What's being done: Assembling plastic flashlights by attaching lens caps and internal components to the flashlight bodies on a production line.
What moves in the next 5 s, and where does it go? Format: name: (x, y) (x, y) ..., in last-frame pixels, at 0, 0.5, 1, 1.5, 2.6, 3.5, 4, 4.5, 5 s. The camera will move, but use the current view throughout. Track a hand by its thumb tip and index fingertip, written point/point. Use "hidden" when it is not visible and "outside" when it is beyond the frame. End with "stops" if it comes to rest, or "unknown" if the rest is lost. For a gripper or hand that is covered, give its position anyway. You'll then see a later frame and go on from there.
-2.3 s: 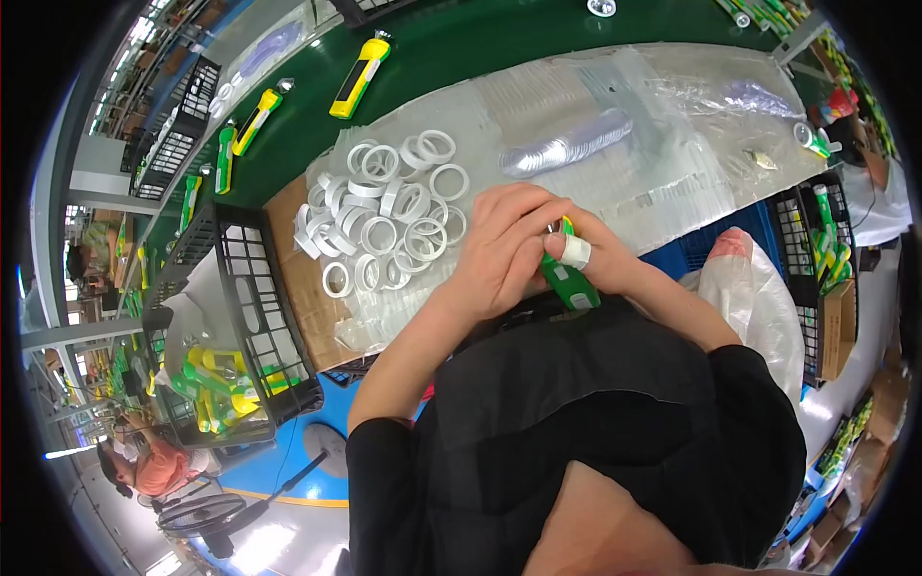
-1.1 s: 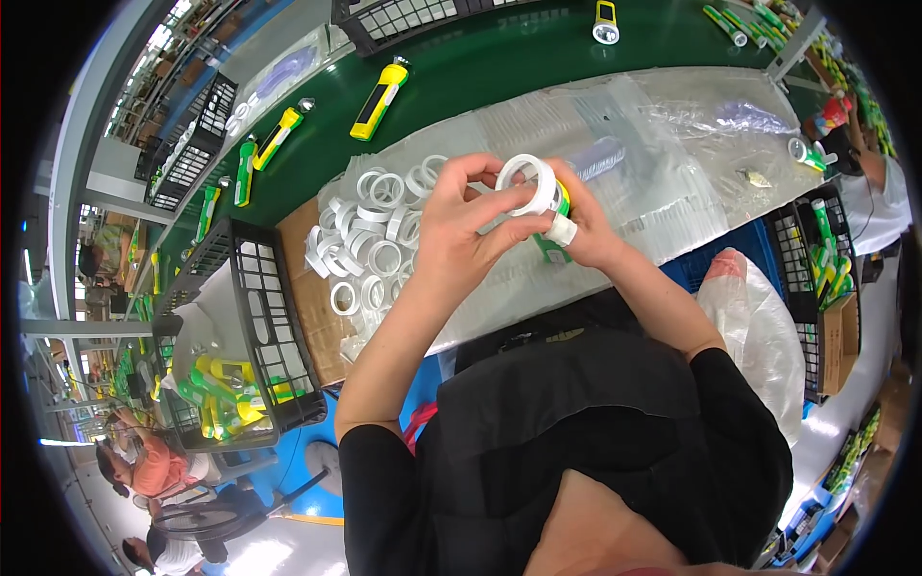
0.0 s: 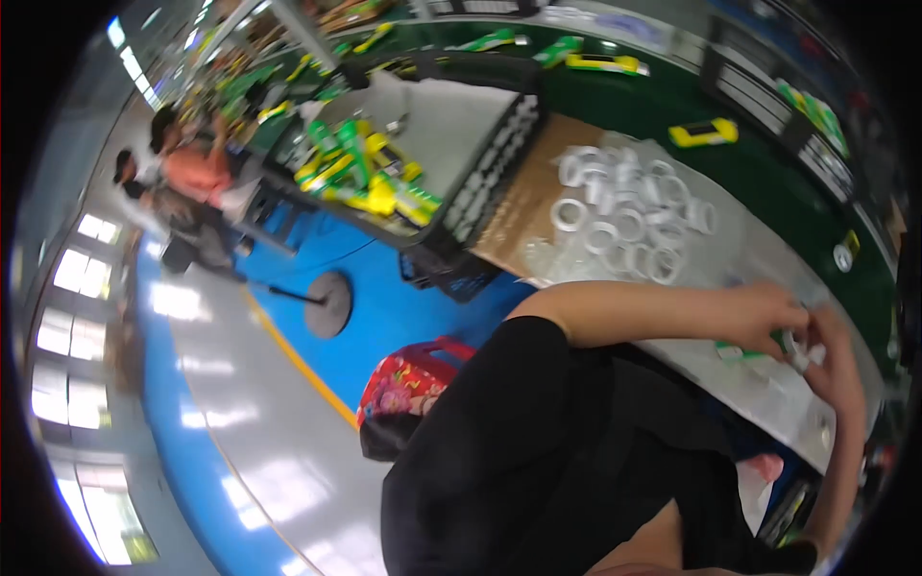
green and yellow flashlight: (752, 348) (764, 343) (764, 345) (773, 351) (826, 201) (846, 234) stops
green and yellow flashlight: (703, 134) (703, 134) (703, 134) (703, 134) (715, 141) (719, 356) (703, 361) (734, 365) (731, 363)
white plastic ring: (794, 331) (803, 327) (798, 325) (802, 328) hidden (848, 254) stops
left hand: (779, 365)/(793, 340) (769, 349)/(788, 326) (771, 344)/(790, 323) (762, 334)/(784, 312) (705, 154)/(707, 132) (747, 291)/(753, 296) (749, 332)/(748, 334) (722, 282)/(735, 245) (725, 286)/(741, 260)
right hand: (792, 357)/(803, 320) (784, 337)/(810, 320) (774, 332)/(798, 320) (773, 327)/(789, 318) (813, 223)/(823, 224) (705, 339)/(719, 303) (710, 318)/(706, 303) (748, 344)/(735, 322) (739, 340)/(734, 320)

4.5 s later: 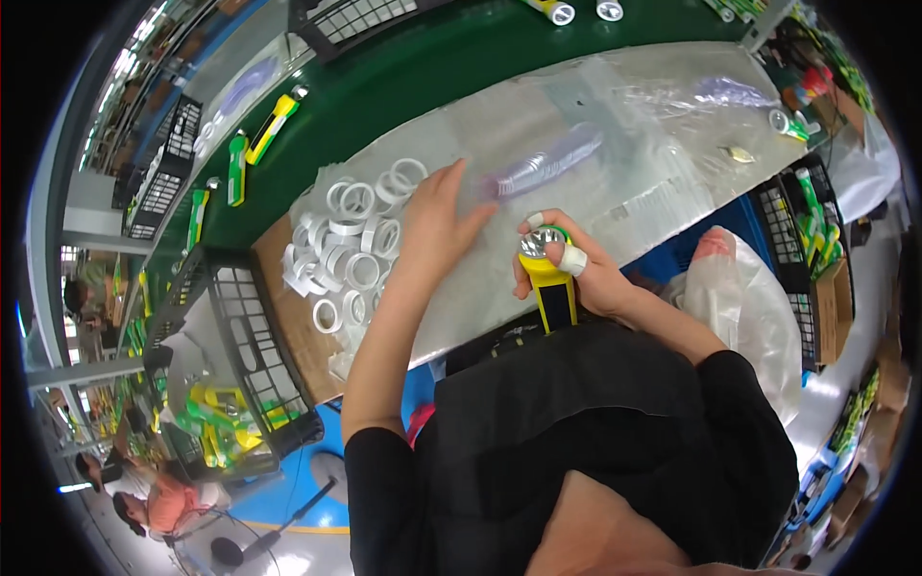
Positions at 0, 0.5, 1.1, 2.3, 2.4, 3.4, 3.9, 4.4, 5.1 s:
green and yellow flashlight: (550, 281) (553, 275) (541, 287) (526, 244) (526, 235) (549, 185) (580, 209) (574, 221) (581, 221)
white plastic ring: hidden hidden hidden hidden hidden (534, 167) (576, 164) stops
left hand: (483, 200)/(458, 159) (490, 198)/(479, 160) (504, 277)/(520, 242) (447, 189)/(424, 150) (434, 180)/(413, 145) (508, 225)/(497, 184) (548, 219)/(544, 165) (564, 209)/(552, 169) (574, 196)/(561, 163)
right hand: (546, 242)/(521, 229) (537, 246)/(521, 224) (502, 276)/(485, 262) (530, 223)/(514, 187) (525, 212)/(513, 177) (498, 210)/(484, 141) (560, 195)/(553, 145) (580, 191)/(567, 168) (561, 196)/(569, 158)

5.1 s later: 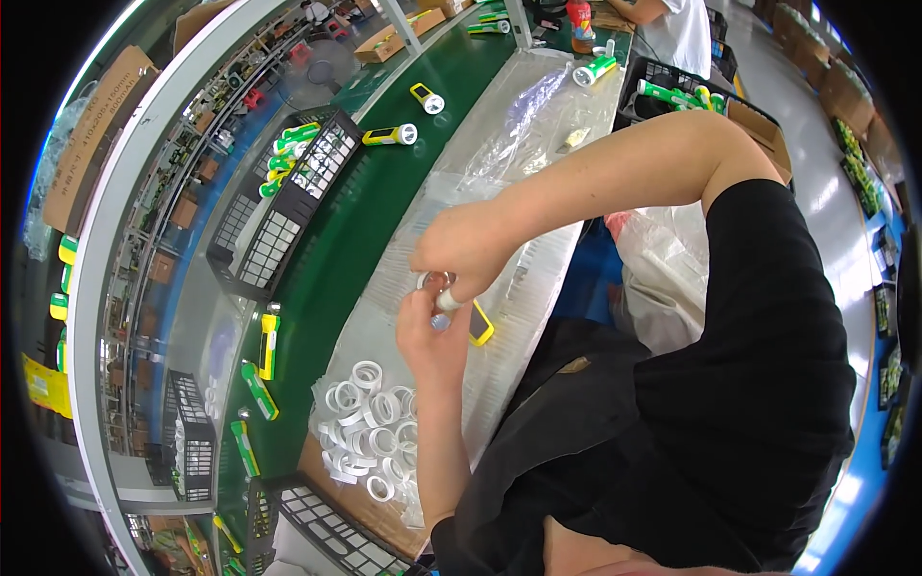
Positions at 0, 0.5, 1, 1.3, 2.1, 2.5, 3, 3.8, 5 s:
green and yellow flashlight: (465, 314) (468, 314) (464, 315) (453, 328) (407, 366) (345, 225) (336, 179) (342, 219) (342, 219)
green and yellow flashlight: (268, 346) (268, 346) (268, 346) (268, 346) (268, 346) (268, 346) (279, 299) (480, 373) (471, 380)
white plastic ring: (436, 287) (435, 297) (436, 290) (430, 290) (404, 358) (356, 245) (356, 238) (355, 219) (355, 219)
left hand: (469, 294)/(441, 282) (464, 297)/(443, 286) (463, 295)/(437, 281) (475, 291)/(445, 278) (485, 342)/(443, 344) (351, 294)/(311, 272) (304, 315)/(283, 314) (397, 339)/(430, 319) (462, 373)/(449, 344)
right hand: (457, 303)/(446, 274) (450, 304)/(439, 278) (459, 319)/(441, 273) (455, 300)/(448, 259) (503, 387)/(472, 379) (383, 220)/(353, 218) (365, 210)/(355, 206) (470, 374)/(449, 362) (463, 364)/(448, 360)

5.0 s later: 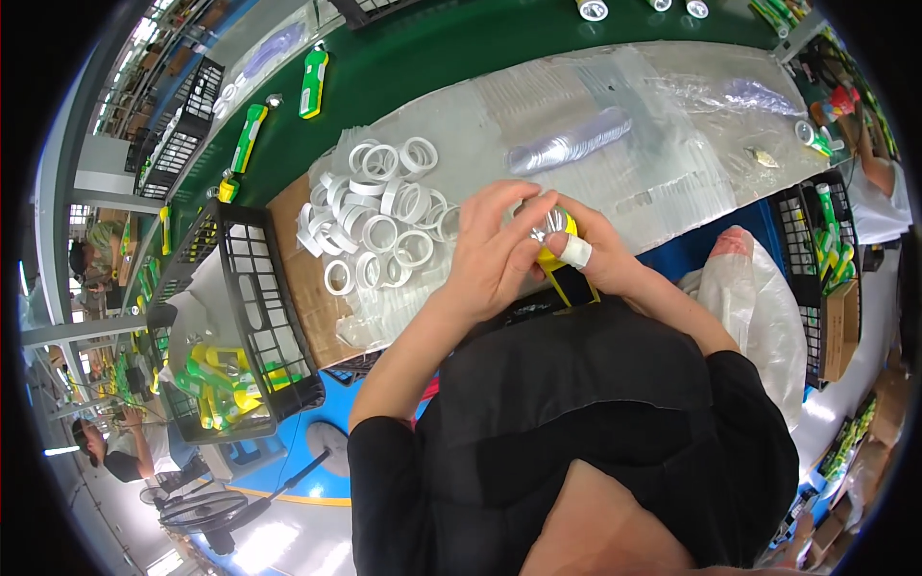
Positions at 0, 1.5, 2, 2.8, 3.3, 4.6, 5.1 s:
green and yellow flashlight: (566, 265) (560, 198) (581, 208) (573, 201) (568, 203) (545, 82) (500, 17)
white plastic ring: hidden (527, 156) (593, 151) (595, 145) (585, 137) hidden (554, 6)
left hand: (536, 239)/(550, 202) (538, 202)/(530, 157) (599, 190)/(591, 149) (604, 185)/(598, 144) (599, 176)/(589, 140) (560, 129)/(527, 92) (454, 43)/(425, 21)
right hand: (548, 232)/(525, 211) (540, 187)/(527, 117) (628, 173)/(593, 134) (608, 164)/(624, 128) (586, 177)/(602, 122) (562, 58)/(550, 56) outside/(547, 1)

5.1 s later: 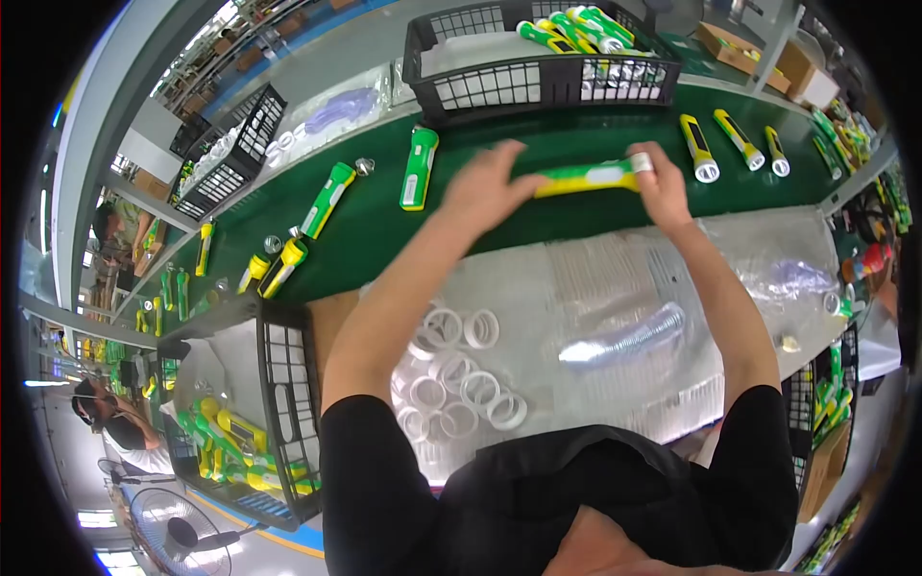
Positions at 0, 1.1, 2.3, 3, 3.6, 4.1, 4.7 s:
green and yellow flashlight: (591, 177) (688, 162) stops
green and yellow flashlight: (418, 168) (592, 453) (598, 462) (599, 430) (597, 422) (611, 441) (615, 436)
white plastic ring: (644, 170) (701, 188) stops
white plastic ring: hidden hidden hidden hidden (593, 398) (635, 396) (649, 382)
left hand: (537, 191)/(511, 151) (582, 361)/(602, 353) (579, 438)/(603, 409) (520, 426)/(529, 372) (586, 418)/(592, 393) (615, 424)/(634, 395) (645, 412)/(651, 389)
right hand: (637, 159)/(636, 157) (595, 460)/(568, 400) (601, 441)/(579, 400) (609, 403)/(585, 357) (590, 406)/(589, 355) (639, 409)/(651, 373) (656, 404)/(674, 372)

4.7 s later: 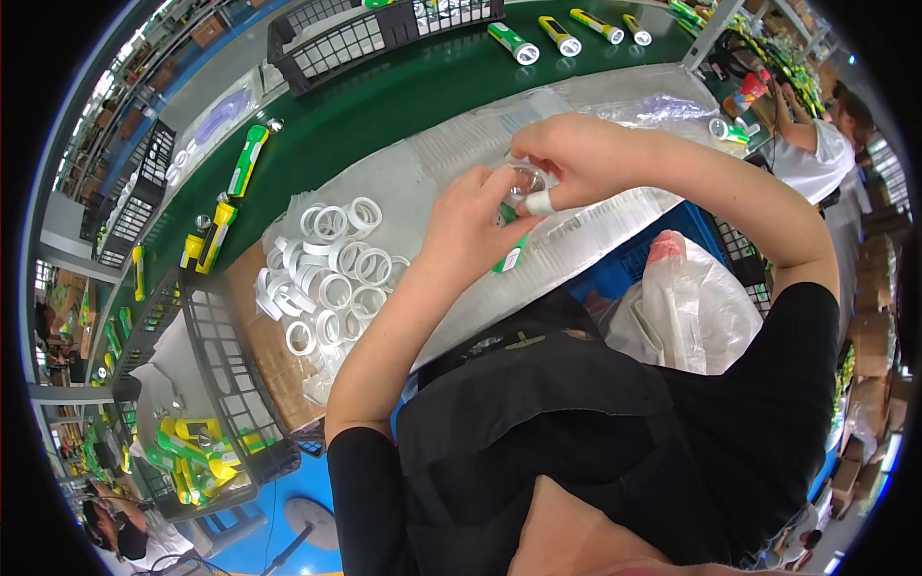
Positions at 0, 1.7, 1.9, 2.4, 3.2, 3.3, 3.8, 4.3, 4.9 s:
green and yellow flashlight: (510, 236) (446, 42) (474, 39) (497, 40) stops
green and yellow flashlight: (246, 160) (246, 160) (262, 140) (397, 111) (506, 309) (509, 308) (532, 265) (510, 289) (482, 228)
white plastic ring: (521, 181) (479, 41) (491, 56) (508, 48) stops
left hand: (536, 217)/(526, 185) (315, 120)/(285, 100) (281, 154)/(256, 135) (420, 140)/(394, 107) (498, 287)/(503, 239) (510, 291)/(512, 229) (468, 219)/(449, 183) (482, 270)/(489, 233) (395, 283)/(395, 233)
right hand: (541, 202)/(544, 170) (474, 41)/(492, 39) (486, 48)/(505, 41) (402, 106)/(404, 109) (468, 292)/(449, 276) (473, 271)/(454, 266) (521, 219)/(492, 218) (484, 265)/(462, 256) (488, 199)/(461, 184)

